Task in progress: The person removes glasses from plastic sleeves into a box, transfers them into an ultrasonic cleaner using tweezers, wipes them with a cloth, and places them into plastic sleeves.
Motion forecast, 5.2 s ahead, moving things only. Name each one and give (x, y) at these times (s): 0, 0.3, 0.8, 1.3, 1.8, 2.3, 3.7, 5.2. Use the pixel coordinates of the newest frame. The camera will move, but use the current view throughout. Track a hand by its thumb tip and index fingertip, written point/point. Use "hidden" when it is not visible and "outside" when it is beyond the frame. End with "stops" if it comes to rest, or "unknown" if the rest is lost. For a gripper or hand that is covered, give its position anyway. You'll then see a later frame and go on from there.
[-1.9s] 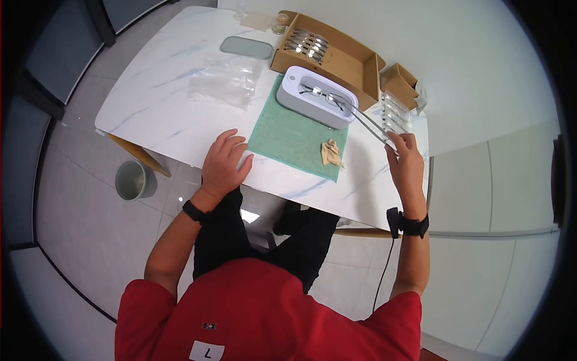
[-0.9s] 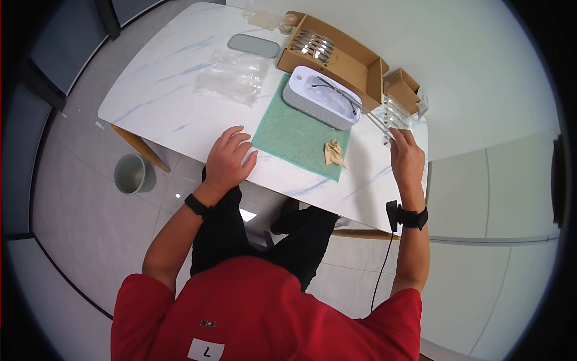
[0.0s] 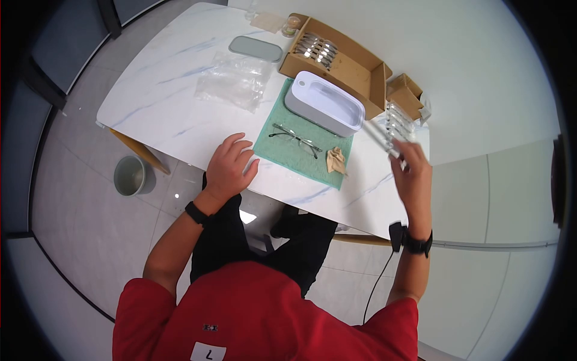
long metal tweezers: (375, 135) (356, 73) (342, 65) (369, 70) (367, 129) (400, 129) (372, 150) (372, 150)
thin-framed eyeglasses: (313, 57) (313, 57) (313, 57) (327, 48) (329, 106) stops
small beige wiping cloth: (336, 161) (336, 161) (336, 161) (336, 161) (336, 161) (336, 161) (336, 161) (326, 155)
left hand: (254, 161)/(252, 154) (253, 161)/(252, 153) (253, 161)/(250, 154) (253, 162)/(249, 155) (253, 161)/(252, 155) (255, 161)/(253, 155) (283, 90)/(304, 83) (278, 145)/(277, 143)
right hand: (391, 158)/(393, 142) (379, 95)/(379, 86) (359, 77)/(360, 74) (399, 96)/(396, 86) (391, 150)/(390, 139) (397, 152)/(403, 148) (384, 162)/(382, 164) (330, 165)/(334, 157)

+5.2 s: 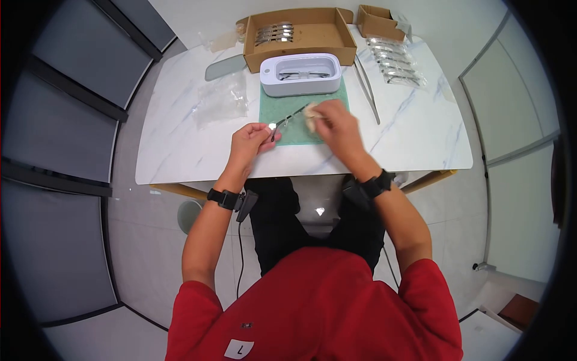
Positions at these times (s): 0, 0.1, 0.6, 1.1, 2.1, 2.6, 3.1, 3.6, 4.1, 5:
thin-framed eyeglasses: (288, 119) (300, 116) (298, 113) (304, 110) (308, 123) (313, 119) (288, 115) (298, 135) (311, 141) (256, 138)
small beige wiping cloth: (312, 116) (288, 130) (308, 108) (304, 144) (323, 105) (328, 119) stops
clear plastic sleeve: hidden hidden hidden hidden hidden hidden hidden hidden (220, 112) (219, 133)
left hand: (268, 130)/(269, 129) (275, 130)/(276, 129) (279, 132)/(280, 130) (287, 135)/(289, 133) (289, 142)/(291, 142) (290, 142)/(294, 141) (267, 137)/(269, 136) (263, 139)/(264, 136) (245, 108)/(232, 114) (231, 135)/(229, 144)
right hand: (318, 121)/(316, 113) (296, 136)/(292, 127) (309, 118)/(310, 108) (305, 141)/(300, 139) (328, 113)/(330, 104) (331, 116)/(331, 108) (333, 107)/(333, 96) (324, 128)/(320, 124) (340, 138)/(337, 133) (283, 151)/(283, 145)

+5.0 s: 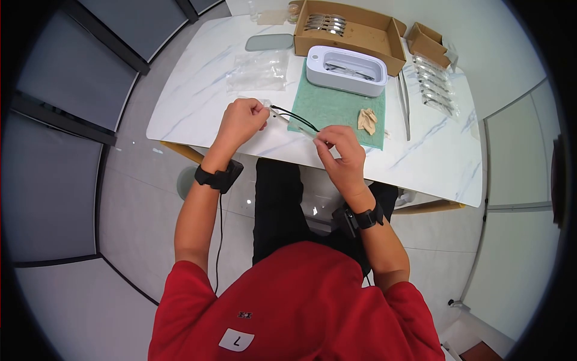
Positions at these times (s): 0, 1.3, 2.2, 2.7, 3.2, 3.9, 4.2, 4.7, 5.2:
long metal tweezers: (405, 105) (405, 105) (405, 105) (405, 105) (405, 105) (405, 105) (406, 96) (411, 86) (386, 77)
thin-framed eyeglasses: (294, 120) (307, 122) (437, 114) (433, 112) (439, 112) stops
clear plastic sleeve: (253, 106) (313, 122) (439, 115) (435, 112) (440, 113) stops
left hand: (266, 111)/(261, 120) (269, 115)/(261, 109) (295, 130)/(294, 120) (292, 132)/(291, 129) (291, 129)/(290, 125) (289, 130)/(286, 125) stops
right hand: (319, 142)/(323, 136) (337, 129)/(336, 125) (458, 120)/(458, 116) (451, 118)/(458, 115) (402, 118)/(406, 109) (401, 114)/(411, 102) (407, 113)/(415, 103) (439, 113)/(436, 95) (419, 92)/(411, 82)

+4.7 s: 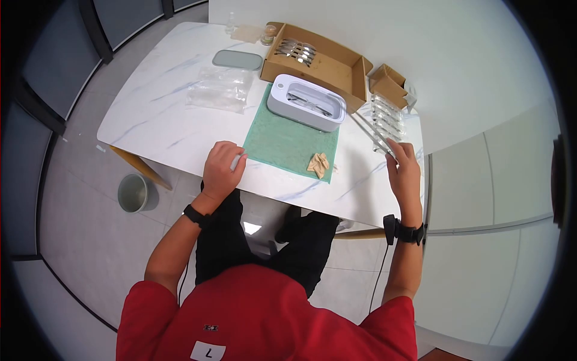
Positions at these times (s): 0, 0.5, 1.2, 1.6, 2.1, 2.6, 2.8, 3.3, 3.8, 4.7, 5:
long metal tweezers: (370, 129) (347, 118) (360, 111) (329, 152) (340, 68) (320, 59) (318, 60) (340, 61) (348, 117) (361, 126) (361, 137)
thin-framed eyeglasses: (310, 105) (311, 104) (320, 86) (287, 138) stops
thin-framed eyeglasses: (293, 57) (293, 57) (293, 57) (293, 57) (293, 57) (293, 57) (293, 57) (301, 51) (309, 104) stops
right hand: (391, 156)/(392, 140) (376, 135)/(371, 125) (394, 145)/(391, 131) (361, 170)/(356, 159) (367, 87)/(365, 77) (339, 67)/(337, 66) (338, 68)/(336, 66) (373, 79)/(368, 70) (379, 133)/(375, 122) (357, 144)/(364, 145) (369, 150)/(368, 150)

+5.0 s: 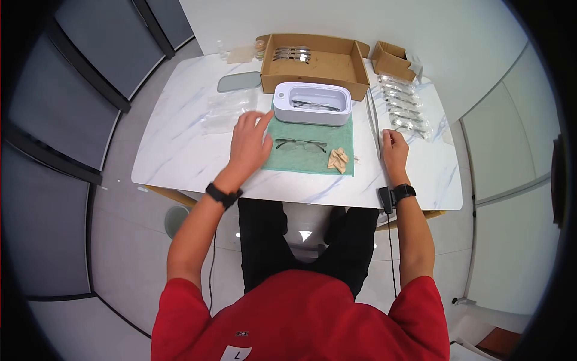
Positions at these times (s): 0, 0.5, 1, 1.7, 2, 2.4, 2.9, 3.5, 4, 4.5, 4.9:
thin-framed eyeglasses: (301, 145) (301, 145) (301, 145) (305, 145) (307, 146) (310, 151) (309, 146) (321, 149) (320, 154) (317, 138) (308, 146)
small beige wiping cloth: (338, 160) (338, 160) (338, 160) (332, 161) (333, 161) (307, 153) (322, 141) (335, 151) (335, 149) (312, 165) (335, 148)
left hand: (267, 135)/(271, 114) (271, 111)/(280, 96) (276, 127)/(280, 114) (281, 150)/(278, 144) (285, 151)/(281, 147) (294, 152)/(294, 152) (292, 156)/(294, 156) (296, 163)/(298, 165) (299, 170)/(301, 173) (296, 157)/(299, 157) (281, 161)/(283, 160)
right hand: (385, 132)/(386, 133) (385, 133)/(385, 135) (390, 130)/(389, 132) (334, 165)/(336, 157) (336, 164)/(338, 157) (311, 162)/(313, 154) (325, 144)/(327, 140) (342, 147)/(340, 142) (342, 149)/(338, 142) (321, 159)/(317, 157) (336, 145)/(339, 133)

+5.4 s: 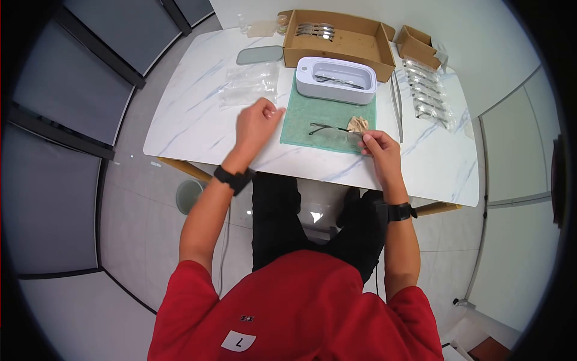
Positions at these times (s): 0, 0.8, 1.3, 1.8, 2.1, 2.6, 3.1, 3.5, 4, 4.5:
thin-framed eyeglasses: (335, 132) (322, 125) (296, 123) (278, 125) (282, 133) (301, 142) (346, 144) (437, 134) stops
clear plastic sleeve: (248, 97) (248, 98) (251, 109) (264, 120) (281, 133) (304, 142) (354, 144) (440, 134) stops
left hand: (283, 111)/(276, 112) (262, 108)/(257, 113) (268, 122)/(264, 126) (289, 136)/(283, 139) (308, 146)/(303, 146) (272, 132)/(280, 134) (313, 147)/(316, 142) (298, 142)/(296, 136) (292, 141)/(291, 138) (292, 141)/(290, 138)
right hand: (364, 138)/(362, 135) (350, 141)/(350, 136) (320, 136)/(322, 133) (300, 142)/(303, 137) (303, 141)/(305, 135) (328, 142)/(324, 137) (376, 144)/(377, 132) (453, 132)/(455, 128) (449, 128)/(461, 124) (360, 132)/(363, 114)

